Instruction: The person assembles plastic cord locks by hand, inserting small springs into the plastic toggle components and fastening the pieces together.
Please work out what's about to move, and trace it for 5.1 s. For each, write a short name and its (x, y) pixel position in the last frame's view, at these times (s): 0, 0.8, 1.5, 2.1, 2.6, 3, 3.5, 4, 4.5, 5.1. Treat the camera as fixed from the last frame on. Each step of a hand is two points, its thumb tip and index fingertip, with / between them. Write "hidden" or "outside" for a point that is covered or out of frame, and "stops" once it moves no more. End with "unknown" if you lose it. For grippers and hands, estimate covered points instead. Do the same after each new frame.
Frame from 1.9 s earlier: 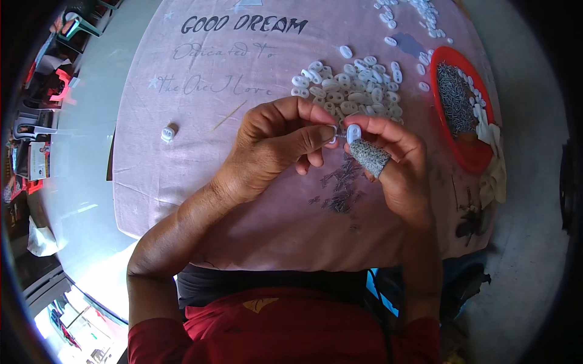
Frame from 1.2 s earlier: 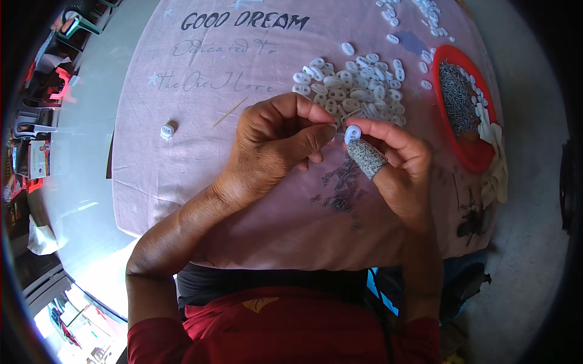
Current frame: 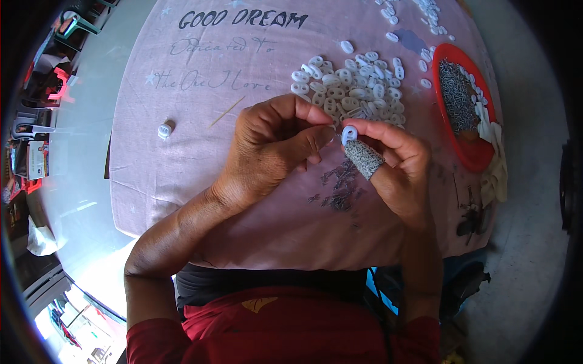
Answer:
right hand: (356, 151)/(348, 120) (358, 152)/(349, 123) (367, 153)/(351, 118) (361, 152)/(348, 121) (364, 155)/(353, 118) (367, 155)/(354, 125) (363, 150)/(355, 117) (368, 148)/(363, 114) (361, 153)/(355, 121) (362, 154)/(358, 122)

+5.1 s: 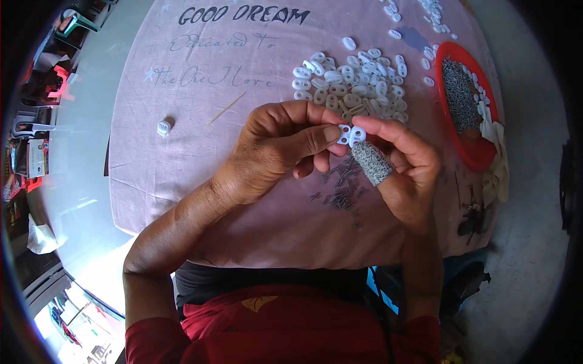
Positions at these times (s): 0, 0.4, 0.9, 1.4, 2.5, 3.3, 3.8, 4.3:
white oval cord lock housing: (357, 136) (354, 135) (351, 135) (359, 138) (352, 152) (347, 159) (354, 145) hidden
left hand: (337, 128)/(342, 124) (337, 128)/(340, 127) (333, 130)/(339, 132) (339, 140)/(342, 137) (340, 148)/(343, 147) (340, 150)/(342, 156) (336, 140)/(341, 140) (259, 101)/(251, 105)
right hand: (365, 152)/(361, 119) (362, 150)/(356, 117) (356, 151)/(352, 116) (353, 159)/(356, 114) (364, 159)/(353, 127) (362, 166)/(350, 140) (368, 162)/(355, 122) (362, 163)/(349, 143)

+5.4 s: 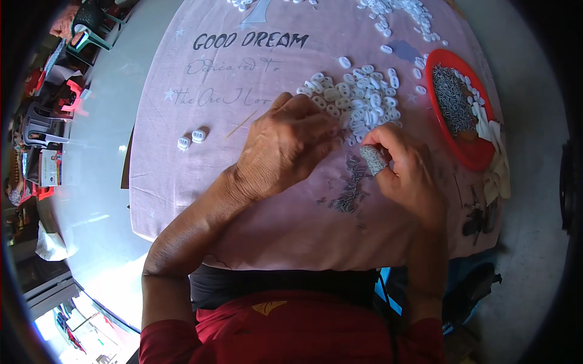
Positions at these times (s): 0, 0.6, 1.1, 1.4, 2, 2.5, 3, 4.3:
small white cord lock plunger: hidden hidden (344, 139) (341, 152) (341, 141) (345, 151) (344, 156) (341, 169)
small metal spring: hidden hidden hidden hidden hidden (360, 149) (355, 154) (346, 162)
left hand: (326, 142)/(335, 125) (340, 149)/(346, 138) (336, 133)/(344, 133) (337, 139)/(345, 132) (338, 150)/(348, 135) (339, 154)/(346, 142) (339, 157)/(346, 144) (339, 168)/(345, 153)
right hand: (383, 156)/(377, 142) (382, 154)/(374, 139) (373, 151)/(369, 141) (370, 152)/(366, 145) (368, 157)/(366, 143) (369, 160)/(371, 143) (370, 161)/(368, 146) (360, 174)/(358, 159)

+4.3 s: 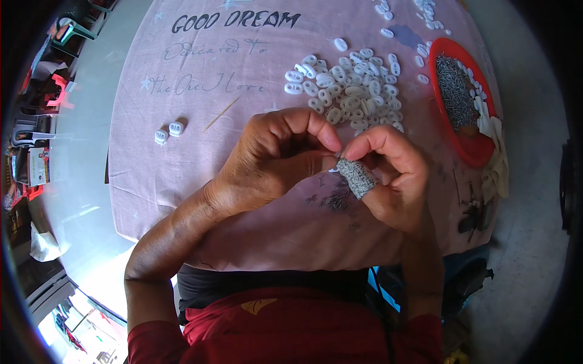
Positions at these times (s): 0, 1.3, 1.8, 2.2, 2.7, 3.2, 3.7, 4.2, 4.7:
white oval cord lock housing: hidden hidden hidden hidden hidden hidden hidden (301, 137) (330, 132)
small white cord lock plunger: (333, 167) (335, 147) (334, 137) (335, 144) (333, 148) (334, 140) (334, 145) (268, 75) (307, 107)
small metal spring: (339, 158) hidden (341, 140) (343, 145) hidden hidden hidden (279, 71) hidden
left hand: (331, 166)/(338, 149) (330, 142)/(335, 148) (327, 129)/(329, 139) (329, 137)/(330, 142) (330, 142)/(331, 146) (327, 133)/(330, 140) (329, 137)/(331, 144) (259, 65)/(268, 78) (295, 97)/(305, 106)
right hand: (354, 171)/(353, 155) (354, 157)/(351, 147) (353, 154)/(350, 134) (357, 155)/(354, 142) (355, 156)/(348, 144) (354, 153)/(354, 138) (353, 153)/(350, 141) (349, 146)/(323, 127) (349, 142)/(334, 119)

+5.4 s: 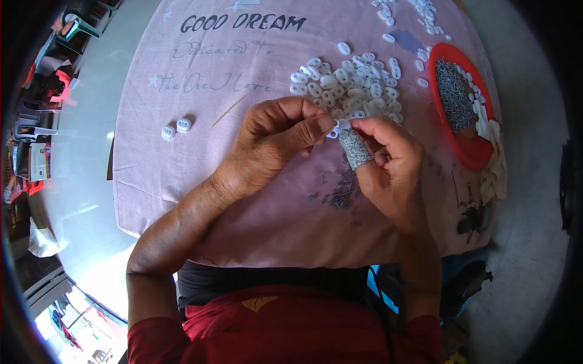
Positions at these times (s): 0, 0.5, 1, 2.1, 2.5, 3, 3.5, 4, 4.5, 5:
white oval cord lock housing: (343, 125) (352, 124) (347, 126) (341, 134) (340, 126) (350, 138) (345, 144) (344, 152) (343, 146) (344, 151)
small white cord lock plunger: (332, 130) (334, 125) (332, 125) (335, 138) (332, 128) (343, 141) (338, 145) hidden hidden hidden
left hand: (326, 124)/(331, 127) (325, 120)/(329, 122) (324, 121)/(326, 124) (328, 134)/(330, 136) (323, 123)/(328, 127) (334, 135)/(339, 143) (338, 139)/(339, 138) (336, 143)/(339, 148) (335, 144)/(336, 147) (330, 150)/(331, 154)
right hand: (354, 141)/(352, 123) (361, 138)/(352, 121) (355, 140)/(347, 122) (347, 145)/(342, 135) (345, 148)/(348, 114) (348, 153)/(348, 113) (353, 159)/(344, 119) (361, 164)/(345, 128) (359, 159)/(349, 127) (355, 159)/(355, 150)

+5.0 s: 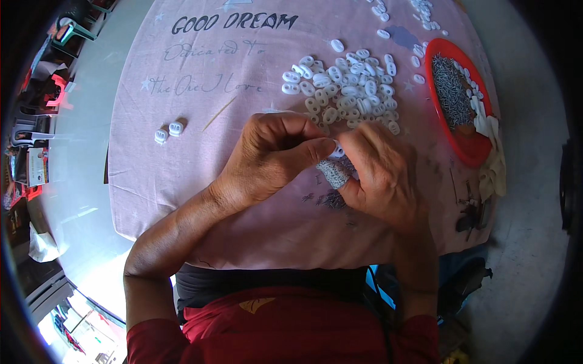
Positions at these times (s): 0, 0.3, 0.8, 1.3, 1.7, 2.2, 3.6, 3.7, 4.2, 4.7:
white oval cord lock housing: (337, 151) (331, 160) (333, 161) (332, 142) (338, 144) (338, 144) hidden hidden (151, 114) (151, 114)
left hand: (323, 150)/(324, 154) (326, 152)/(321, 158) (326, 154)/(322, 161) (320, 136)/(326, 142) (329, 134)/(329, 142) (324, 141)/(328, 141) (164, 119)/(160, 109) (160, 117)/(159, 107) (315, 151)/(325, 135) (311, 146)/(317, 138)
right hand: (348, 158)/(349, 150) (347, 162)/(348, 158) (345, 160)/(348, 163) (357, 161)/(345, 125) (362, 156)/(346, 126) (355, 160)/(342, 124) (358, 156)/(361, 152) (362, 153)/(362, 146) (362, 158)/(357, 147) (363, 161)/(356, 149)

